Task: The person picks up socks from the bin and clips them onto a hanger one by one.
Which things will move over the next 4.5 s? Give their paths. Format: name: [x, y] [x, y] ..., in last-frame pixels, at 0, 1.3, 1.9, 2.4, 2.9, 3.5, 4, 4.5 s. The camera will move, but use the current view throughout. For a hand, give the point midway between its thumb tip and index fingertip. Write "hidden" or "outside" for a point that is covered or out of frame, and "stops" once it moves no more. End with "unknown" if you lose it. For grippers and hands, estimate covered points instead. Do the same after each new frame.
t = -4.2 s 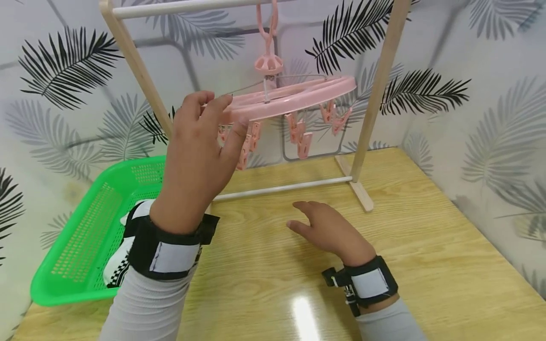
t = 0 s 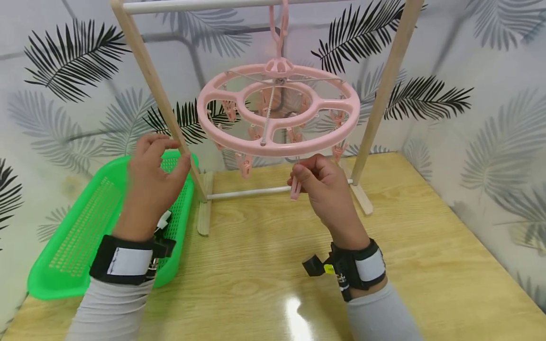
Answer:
black and white checkered sock: [160, 225] [145, 232] [173, 211] [255, 219] [282, 230] [291, 229] [298, 231] [299, 223]
left hand: [192, 153] [164, 208] [184, 178] [242, 192] [273, 200] [281, 197] stops

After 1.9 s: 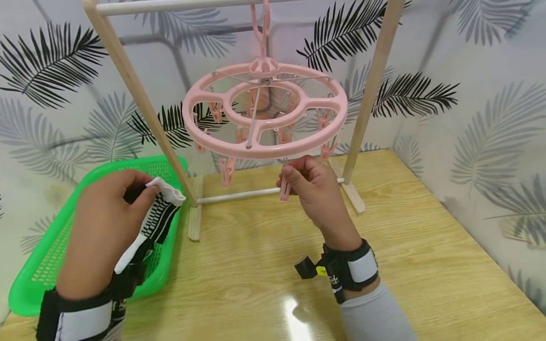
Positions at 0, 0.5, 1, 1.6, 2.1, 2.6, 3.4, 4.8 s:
black and white checkered sock: [156, 218] [241, 223] [270, 234] [278, 232] [285, 234] [285, 227] [283, 225] [281, 221]
left hand: [169, 184] [228, 196] [261, 203] [269, 200] [272, 198] [270, 197] [268, 197] [265, 153]
right hand: [284, 170] [283, 170] [287, 171] [282, 170] [281, 173] [281, 174] [277, 176] [271, 175]

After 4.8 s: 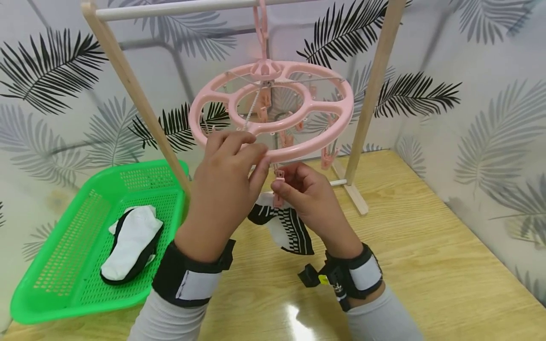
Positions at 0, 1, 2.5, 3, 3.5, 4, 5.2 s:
black and white checkered sock: [287, 224] [245, 213] stops
plain white sock: [132, 242] [132, 242] [132, 242] [132, 242] [132, 242] [132, 242] [144, 236]
left hand: [269, 156] [246, 154] [223, 153] [224, 155] [222, 151] [166, 142] [157, 206]
right hand: [275, 178] [310, 177] [284, 179] [287, 180] stops

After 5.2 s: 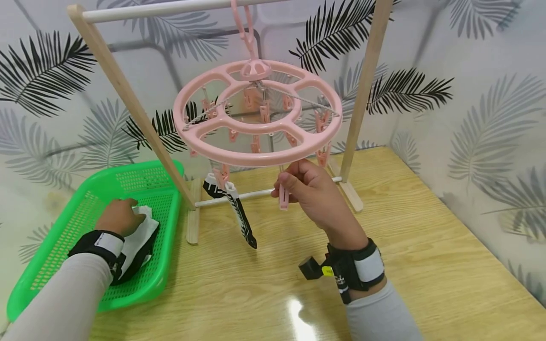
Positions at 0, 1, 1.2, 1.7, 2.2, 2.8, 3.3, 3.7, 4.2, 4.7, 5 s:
plain white sock: [139, 237] [139, 225] [140, 216] [173, 191] [245, 219] [272, 229] [278, 230] stops
left hand: [153, 206] [154, 190] [152, 180] [170, 163] [234, 188] [263, 198] [266, 199] stops

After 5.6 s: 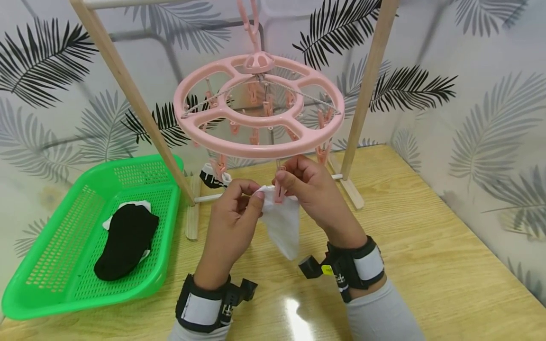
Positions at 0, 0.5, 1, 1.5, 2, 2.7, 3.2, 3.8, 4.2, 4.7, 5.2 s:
plain white sock: [282, 221] [279, 219] [279, 217] [279, 221] [283, 219] [244, 206] stops
left hand: [264, 191] [262, 189] [256, 160] [259, 149] [250, 155] [242, 158] [234, 157] [224, 157] [220, 157] [214, 157] [214, 152]
right hand: [278, 174] [278, 172] [278, 172] [276, 176] [273, 176] [289, 171] [323, 155] [312, 149] [293, 159] [284, 171] [280, 176]

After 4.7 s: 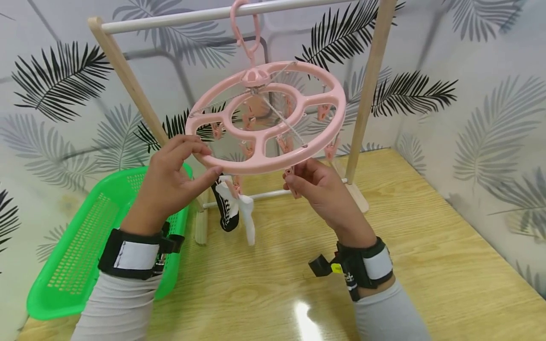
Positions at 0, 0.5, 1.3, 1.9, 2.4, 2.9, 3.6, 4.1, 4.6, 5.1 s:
plain black sock: [136, 245] [136, 245] [136, 245] [136, 245] [136, 245] [156, 243] [184, 194] [250, 201] [277, 219] [291, 233]
left hand: [220, 164] [220, 160] [203, 150] [159, 166] [163, 204] [164, 211] [153, 172] [184, 169] [249, 195] [280, 207]

